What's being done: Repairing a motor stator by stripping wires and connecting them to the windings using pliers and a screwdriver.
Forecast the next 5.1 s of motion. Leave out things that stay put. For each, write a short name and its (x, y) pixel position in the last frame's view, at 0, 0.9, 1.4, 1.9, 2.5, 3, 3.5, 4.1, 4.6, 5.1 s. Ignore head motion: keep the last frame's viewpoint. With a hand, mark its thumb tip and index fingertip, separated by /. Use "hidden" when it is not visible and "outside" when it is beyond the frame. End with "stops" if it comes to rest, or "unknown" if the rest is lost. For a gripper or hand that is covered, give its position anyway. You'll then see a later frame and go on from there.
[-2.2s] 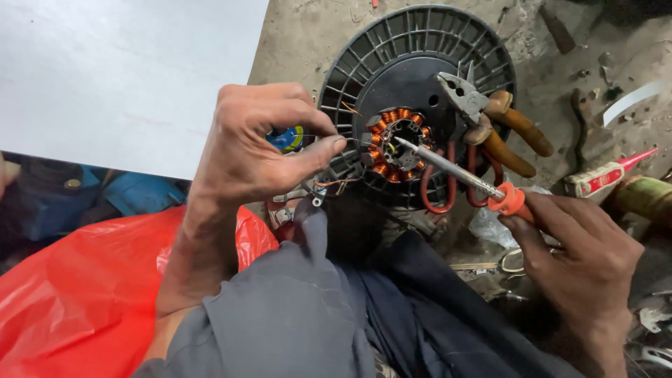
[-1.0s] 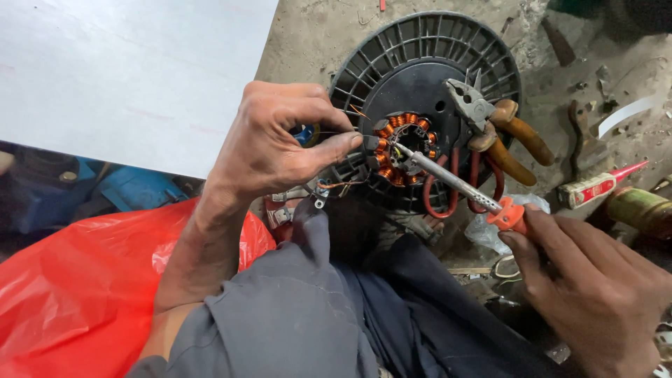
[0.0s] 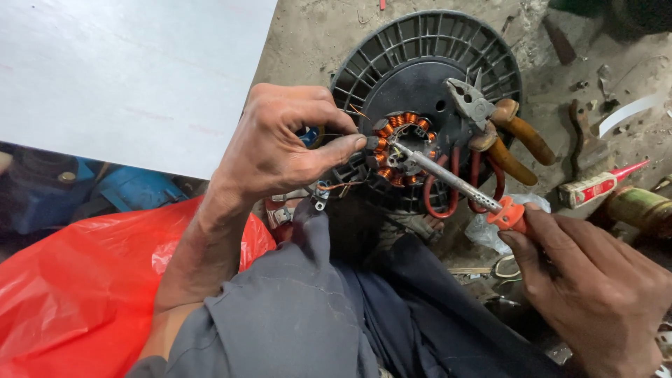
blue and yellow solder spool: (309, 135) (307, 136) (307, 137) (308, 135) (310, 136) (314, 137) (316, 139) (321, 140) (324, 141) (327, 140)
left hand: (369, 138)/(352, 142) (365, 140)/(348, 142) (366, 140)/(351, 140) (369, 137)/(351, 141) (370, 139)/(355, 142) (374, 140)/(358, 145) (375, 143)/(359, 146) (377, 144)/(363, 149) (382, 144)/(368, 149) (383, 144)/(370, 148)

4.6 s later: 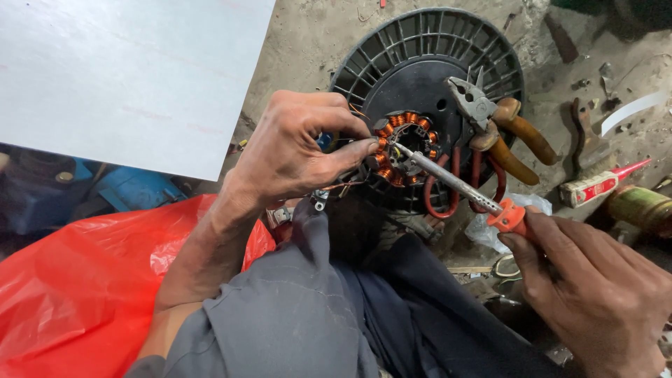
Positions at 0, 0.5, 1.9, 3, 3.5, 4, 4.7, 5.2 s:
orange-handled soldering iron: (504, 214) (504, 214) (503, 216) (480, 197) (476, 198) (470, 199) stops
red-handled scissors: (466, 162) (466, 162) (466, 162) (466, 162) (467, 164) (473, 230) (450, 235) (454, 234)
blue and yellow solder spool: (324, 140) (328, 139) (314, 126) (361, 163) (355, 160) hidden hidden hidden
left hand: (383, 143)/(369, 148) (385, 143)/(371, 148) (371, 122)/(362, 124) (386, 194)/(412, 96) (380, 190)/(406, 94) (370, 182)/(399, 106) (362, 176)/(408, 119) (367, 170)/(414, 124)
right hand: (510, 222)/(526, 217) (510, 221)/(526, 218) (510, 222)/(526, 220) (475, 209)/(484, 203) (448, 207)/(484, 176) (466, 264)/(484, 261) (447, 243)/(454, 270) (443, 252)/(481, 267)

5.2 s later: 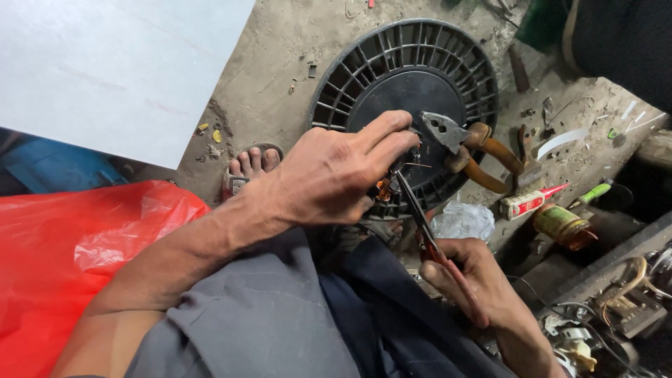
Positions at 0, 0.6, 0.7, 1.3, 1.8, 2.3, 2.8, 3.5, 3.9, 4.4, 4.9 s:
copper-wound motor stator: (393, 168) (393, 170) (395, 171) (399, 172) (400, 173) (407, 171) (400, 173) (397, 166) stops
red-handled scissors: (433, 248) (434, 252) (435, 253) (434, 258) (436, 256) (456, 258) (422, 249) (456, 229) (454, 222) hidden hidden
blue and yellow solder spool: hidden hidden hidden hidden hidden hidden hidden (309, 103) (376, 70) (399, 73) (416, 74)
left hand: (355, 178)/(410, 137) (355, 179)/(413, 140) (355, 179)/(412, 141) (358, 182)/(417, 146) (369, 185)/(423, 146) (364, 175)/(426, 152) (362, 189)/(420, 145) (313, 62)/(332, 44) (405, 61)/(414, 50) (410, 97)/(462, 89) (398, 61)/(401, 33)
right hand: (419, 265)/(452, 280) (415, 257)/(441, 276) (416, 258)/(436, 276) (412, 263)/(440, 281) (407, 266)/(447, 282) (419, 271)/(461, 288) (409, 265)/(419, 278) (433, 241)/(455, 245) (445, 244)/(456, 225) (387, 263)/(371, 244) (377, 192)/(397, 172)

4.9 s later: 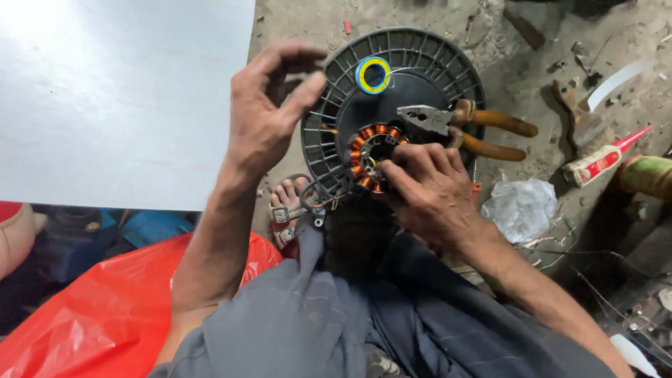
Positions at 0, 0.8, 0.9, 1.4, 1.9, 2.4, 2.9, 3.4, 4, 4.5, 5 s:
copper-wound motor stator: (378, 156) (400, 182) (399, 184) (401, 187) (403, 185) (378, 169) (351, 149) (385, 171) (396, 185) (403, 180) (399, 173)
thin dark scraping blade: hidden hidden hidden hidden hidden hidden hidden hidden (457, 180) (451, 190) (445, 198)
left hand: (323, 77)/(324, 54) (422, 242)/(411, 145) (423, 240)/(412, 145) (419, 247)/(416, 150) (420, 247)/(416, 147) (378, 165)/(397, 135) (330, 110)/(377, 92) (395, 216)/(401, 135) (414, 244)/(412, 153) (432, 211)/(404, 147) (436, 225)/(396, 144)
right hand: (373, 187)/(384, 165) (424, 219)/(431, 179) (420, 203)/(424, 195) (433, 192)/(437, 195) (438, 185)/(436, 190) (562, 178)/(556, 187) (429, 221)/(423, 214) (385, 225)/(380, 213) (427, 191)/(421, 193) (449, 182)/(449, 189) (447, 208)/(442, 201)

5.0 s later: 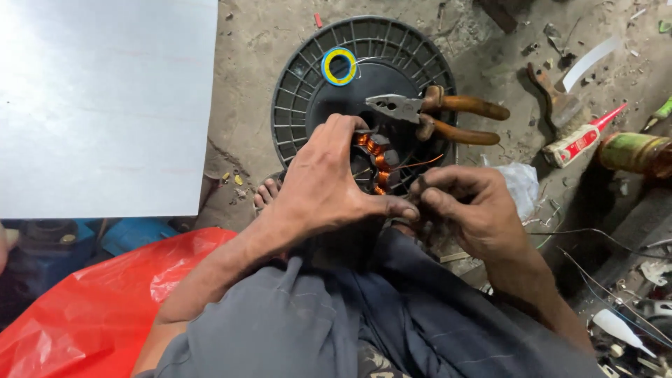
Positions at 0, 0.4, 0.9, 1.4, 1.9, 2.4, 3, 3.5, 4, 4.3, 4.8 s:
copper-wound motor stator: (373, 163) (375, 166) (375, 167) (371, 178) (370, 177) (370, 181) (374, 187) (370, 185) (364, 159) stops
thin dark scraping blade: (423, 186) (403, 181) (405, 182) (399, 191) (398, 187) (390, 185) hidden hidden (418, 207) (412, 205) hidden
left hand: (413, 212)/(369, 134) (412, 213)/(367, 135) (413, 214)/(368, 134) (406, 224)/(375, 165) (405, 217)/(375, 162) (404, 230)/(367, 176) (399, 234)/(382, 183) (401, 228)/(386, 177) (406, 189)/(349, 127) (397, 179)/(348, 126) (388, 170)/(343, 122)
right hand: (425, 196)/(421, 189) (408, 188)/(407, 169) (416, 186)/(408, 170) (408, 195)/(401, 177) (412, 190)/(407, 179) (394, 194)/(396, 173) (437, 192)/(439, 164) (467, 191)/(469, 181) (406, 186)/(399, 166) (401, 181)/(394, 171) (437, 182)/(426, 159)

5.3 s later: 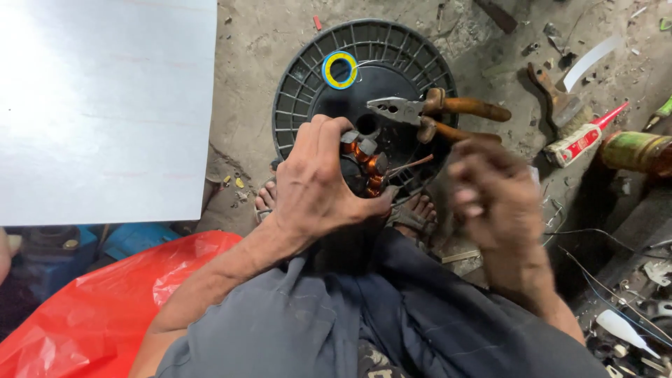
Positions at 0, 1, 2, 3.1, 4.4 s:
copper-wound motor stator: (363, 165) (376, 184) (386, 192) (388, 200) (379, 188)
left hand: (390, 187)/(349, 128) (403, 223)/(378, 173) (409, 222)/(400, 204) (413, 230)/(403, 221) (411, 227)/(380, 158)
right hand: (456, 164)/(449, 154) (418, 202)/(409, 182) (436, 194)/(435, 182) (434, 216)/(428, 187) (455, 184)/(467, 170)

